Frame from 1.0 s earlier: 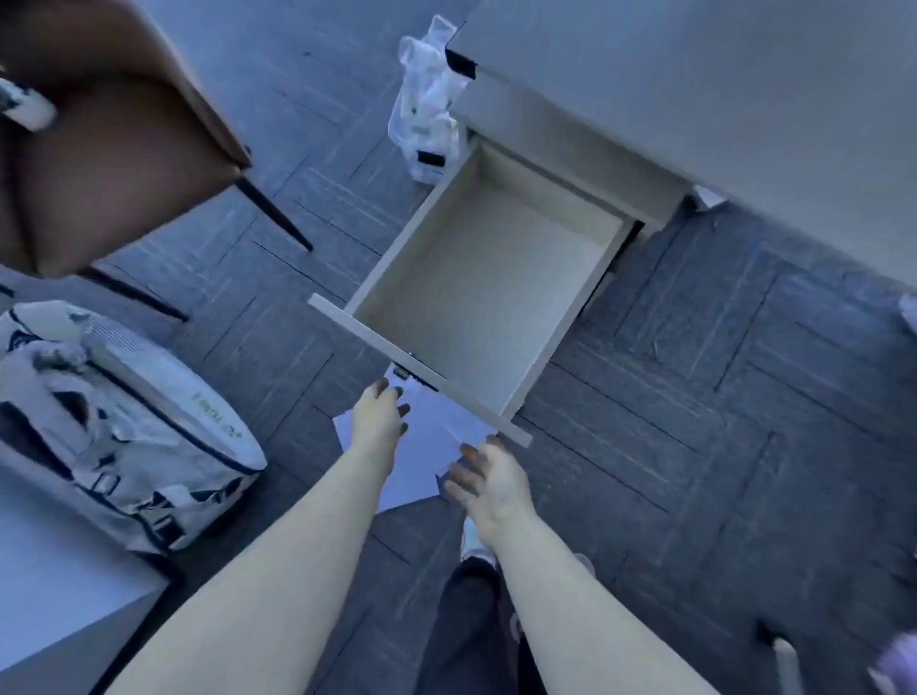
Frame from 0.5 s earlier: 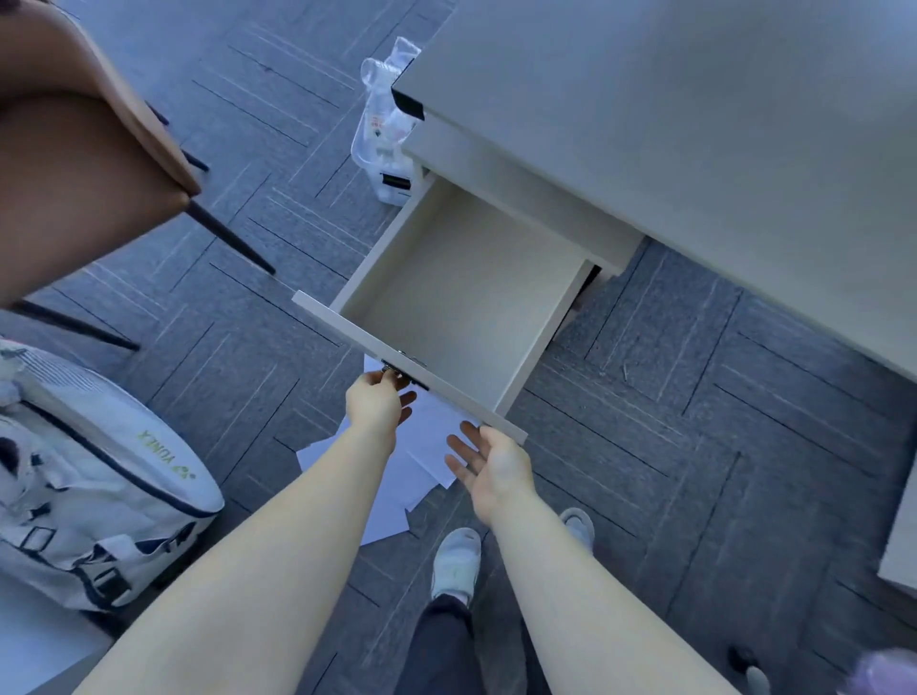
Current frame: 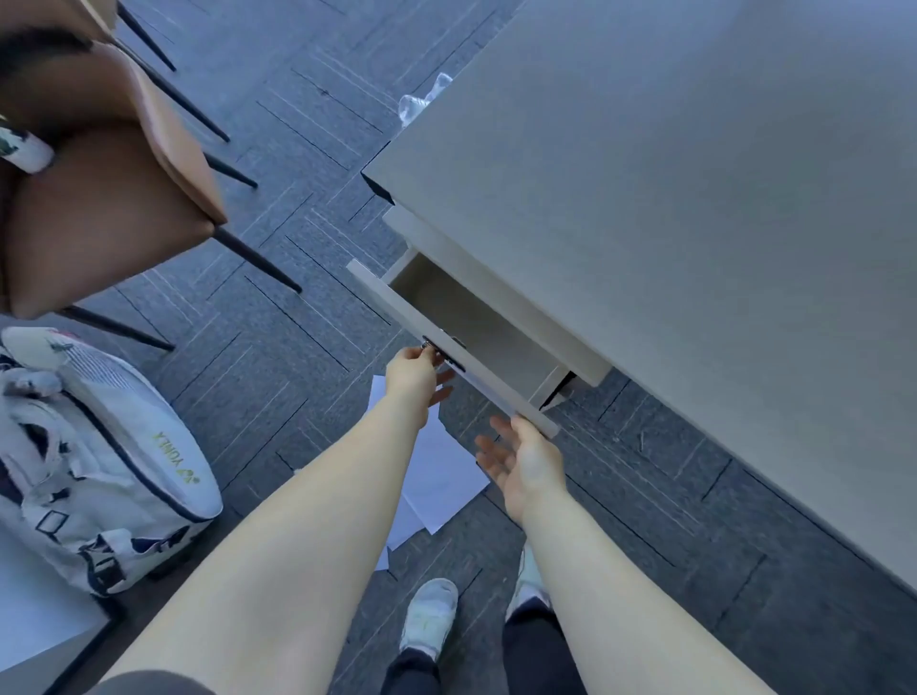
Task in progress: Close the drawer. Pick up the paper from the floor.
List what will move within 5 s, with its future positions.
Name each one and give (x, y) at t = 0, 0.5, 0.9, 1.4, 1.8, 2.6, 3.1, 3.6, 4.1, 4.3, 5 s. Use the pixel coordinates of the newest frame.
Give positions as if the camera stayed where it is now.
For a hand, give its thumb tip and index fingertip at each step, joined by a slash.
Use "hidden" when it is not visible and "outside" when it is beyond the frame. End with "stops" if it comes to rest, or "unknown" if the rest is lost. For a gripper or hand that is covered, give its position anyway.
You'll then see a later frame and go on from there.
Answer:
beige desk drawer: (456, 341) (485, 323) (489, 316) (483, 299) stops
stack of white paper sheets: (430, 473) (430, 473) (430, 473) (430, 473) (430, 473) (420, 466) (418, 456) (418, 455) (408, 439) (401, 424) (673, 0)
left hand: (431, 347)/(437, 350) (470, 305)/(471, 310) (467, 313)/(456, 314) (462, 320)/(458, 336) (345, 523)/(342, 536) (332, 513)/(323, 521) (346, 486)/(323, 489) (356, 482)/(334, 483) (340, 479)/(333, 481) (320, 480)/(318, 476) outside
right hand: (511, 418)/(500, 418) (557, 370)/(546, 365) (554, 379)/(547, 368) (516, 398)/(513, 385) (419, 488)/(424, 475) (415, 453)/(427, 443) (406, 447)/(421, 435) (398, 458)/(402, 453) (387, 455)/(379, 451) (374, 443)/(360, 434) outside

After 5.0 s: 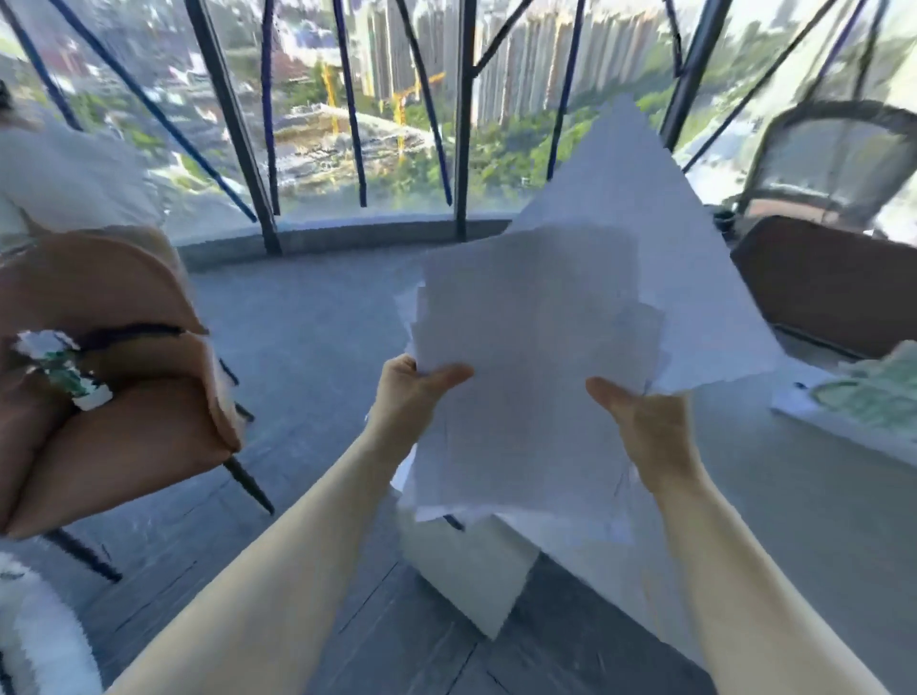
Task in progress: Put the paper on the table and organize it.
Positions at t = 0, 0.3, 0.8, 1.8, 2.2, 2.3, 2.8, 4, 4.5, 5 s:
stack of white paper sheets: (545, 351) (810, 341) (907, 413) (876, 402) (845, 420) (856, 417) (871, 407) (794, 407) (784, 407) (787, 398)
left hand: (475, 374)/(467, 373) (713, 347)/(710, 344) (771, 425)/(761, 420) (747, 373)/(751, 371) (773, 353)/(783, 370) (793, 354)/(793, 364) (771, 422)/(753, 426) (685, 405)/(688, 394) (686, 413)/(681, 399) (674, 407)/(677, 398)
right hand: (588, 384)/(597, 358) (905, 371)/(899, 351) outside outside outside outside (890, 441)/(908, 426) (815, 475)/(820, 467) stops

